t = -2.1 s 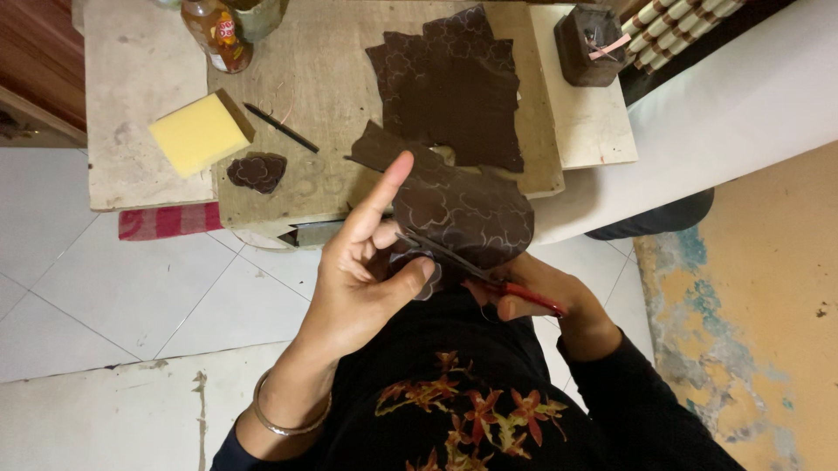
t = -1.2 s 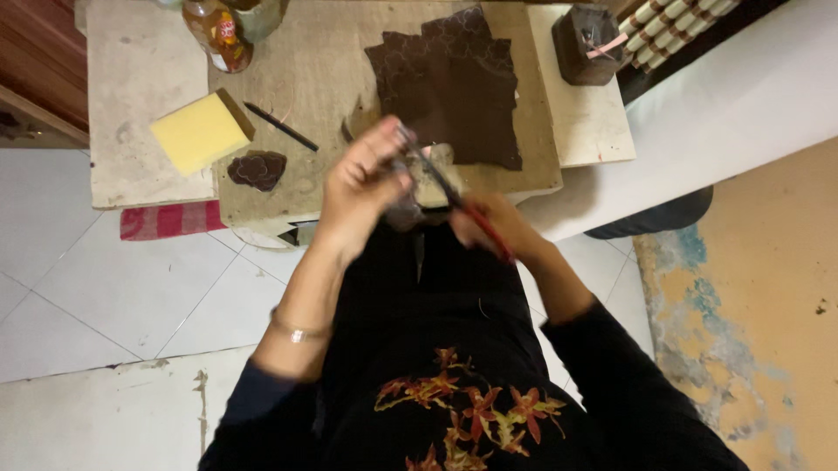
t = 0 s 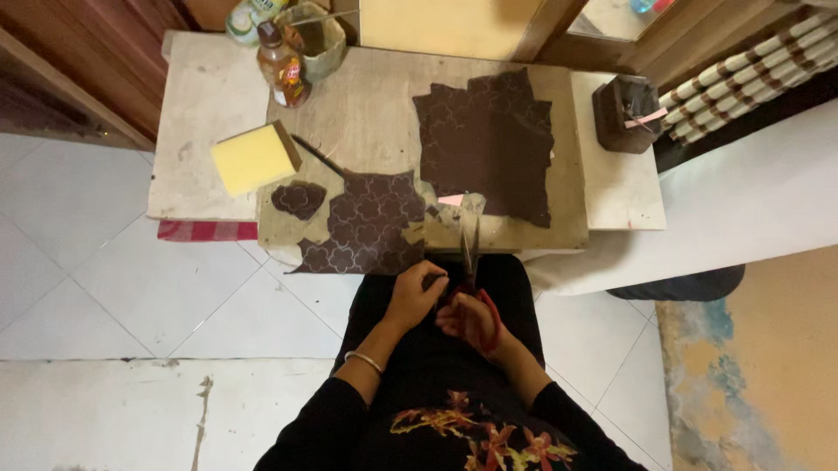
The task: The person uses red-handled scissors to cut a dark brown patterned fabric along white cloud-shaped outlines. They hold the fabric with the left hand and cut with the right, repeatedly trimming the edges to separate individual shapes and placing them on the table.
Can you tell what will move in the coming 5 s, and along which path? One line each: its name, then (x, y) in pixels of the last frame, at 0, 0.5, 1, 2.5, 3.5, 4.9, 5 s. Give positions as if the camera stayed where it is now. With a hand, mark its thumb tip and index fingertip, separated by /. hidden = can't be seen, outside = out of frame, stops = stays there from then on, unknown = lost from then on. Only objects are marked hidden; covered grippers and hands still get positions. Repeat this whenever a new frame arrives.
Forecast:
red-handled scissors: (471, 277) (466, 284) (464, 277) (572, 282) (484, 294) (469, 303) (469, 303)
small cloud-shaped brown fabric cutout: hidden hidden hidden (485, 295) (439, 253) stops
left hand: (451, 272)/(447, 265) (437, 254)/(435, 253) (436, 250)/(434, 250) (452, 272)/(473, 272) (445, 259)/(440, 256) stops
right hand: (453, 281)/(442, 293) (447, 284)/(440, 295) (440, 275)/(432, 292) (504, 303)/(524, 292) (478, 329)/(462, 307) (486, 346)/(459, 334) (485, 346)/(460, 334)

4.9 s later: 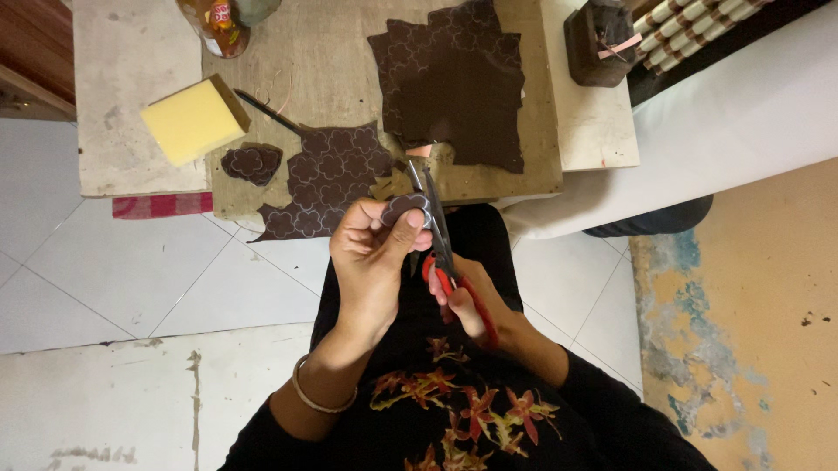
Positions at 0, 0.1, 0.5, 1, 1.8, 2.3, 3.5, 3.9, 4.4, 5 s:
red-handled scissors: (444, 259) (444, 259) (443, 257) (448, 256) (449, 257) (448, 258) (484, 244) (464, 255) stops
small cloud-shaped brown fabric cutout: (407, 212) (407, 212) (404, 212) (398, 212) (401, 215) (402, 215) (428, 233) (410, 224) (416, 229) (416, 229)
left hand: (414, 215)/(407, 216) (413, 215)/(407, 217) (412, 216)/(405, 217) (404, 218)/(400, 219) (409, 221)/(407, 220) (413, 220)/(409, 219) (425, 228)/(428, 220) (419, 224)/(419, 204) (428, 228)/(408, 191) (429, 232)/(408, 195)
right hand: (462, 302)/(437, 290) (461, 302)/(437, 290) (461, 298)/(443, 297) (454, 297)/(444, 289) (469, 292)/(445, 296) (483, 291)/(445, 301) (459, 269)/(456, 253) (467, 306)/(451, 271) (470, 305)/(445, 277) (489, 304)/(452, 287)

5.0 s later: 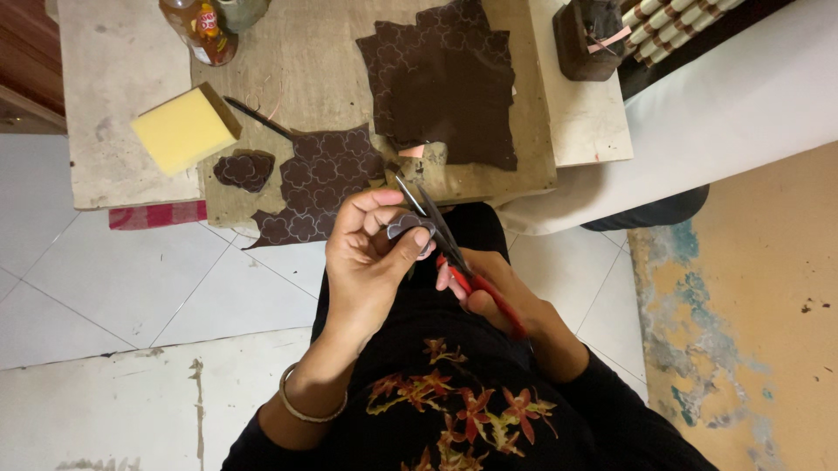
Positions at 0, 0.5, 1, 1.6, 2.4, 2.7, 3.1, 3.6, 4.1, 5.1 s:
red-handled scissors: (456, 259) (460, 262) (463, 263) (464, 262) (468, 260) (470, 257) (471, 260) (471, 261) (490, 241) (486, 246)
brown fabric sheet covered in white cloud outlines: (318, 183) (318, 183) (318, 183) (318, 183) (318, 183) (318, 183) (318, 183) (318, 183) (318, 183) (335, 189)
small cloud-shaped brown fabric cutout: (410, 230) (407, 230) (408, 229) (406, 227) (400, 227) (398, 228) (397, 230) (397, 232) (296, 182) (243, 167)
left hand: (423, 233)/(401, 197) (420, 235)/(394, 207) (420, 235)/(393, 206) (419, 234)/(396, 204) (414, 237)/(399, 204) (410, 236)/(396, 203) (409, 241)/(389, 209) (408, 241)/(393, 201) (290, 179)/(281, 174) (333, 218)/(301, 199)
right hand: (485, 303)/(449, 287) (493, 309)/(466, 292) (501, 308)/(479, 292) (464, 299)/(479, 295) (503, 301)/(486, 294) (508, 298)/(480, 290) (502, 304)/(487, 290) (495, 300)/(484, 287) (490, 259)/(498, 274) (480, 261)/(491, 275)

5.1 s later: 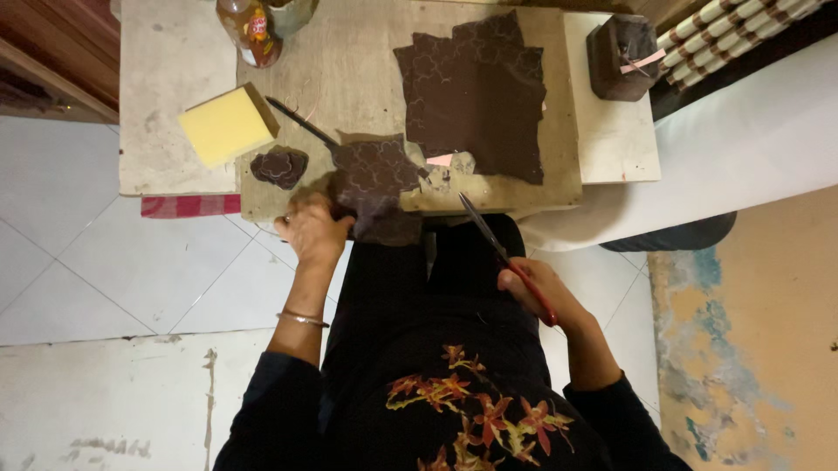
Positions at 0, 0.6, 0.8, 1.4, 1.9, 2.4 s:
red-handled scissors: (505, 258) (523, 222) (562, 207) (581, 181) (508, 291) (505, 292)
brown fabric sheet covered in white cloud outlines: (368, 191) (448, 189) (468, 223) (468, 215) (393, 171) (396, 172)
left hand: (357, 219)/(327, 199) (450, 244)/(443, 214) (460, 306)/(460, 246) (423, 252)/(426, 223) (409, 224)/(402, 199) (432, 240)/(430, 222)
right hand: (499, 272)/(509, 287) (494, 240)/(474, 242) (516, 232)/(499, 206) (541, 202)/(548, 184) (504, 334)/(503, 301) (501, 335)/(498, 308)

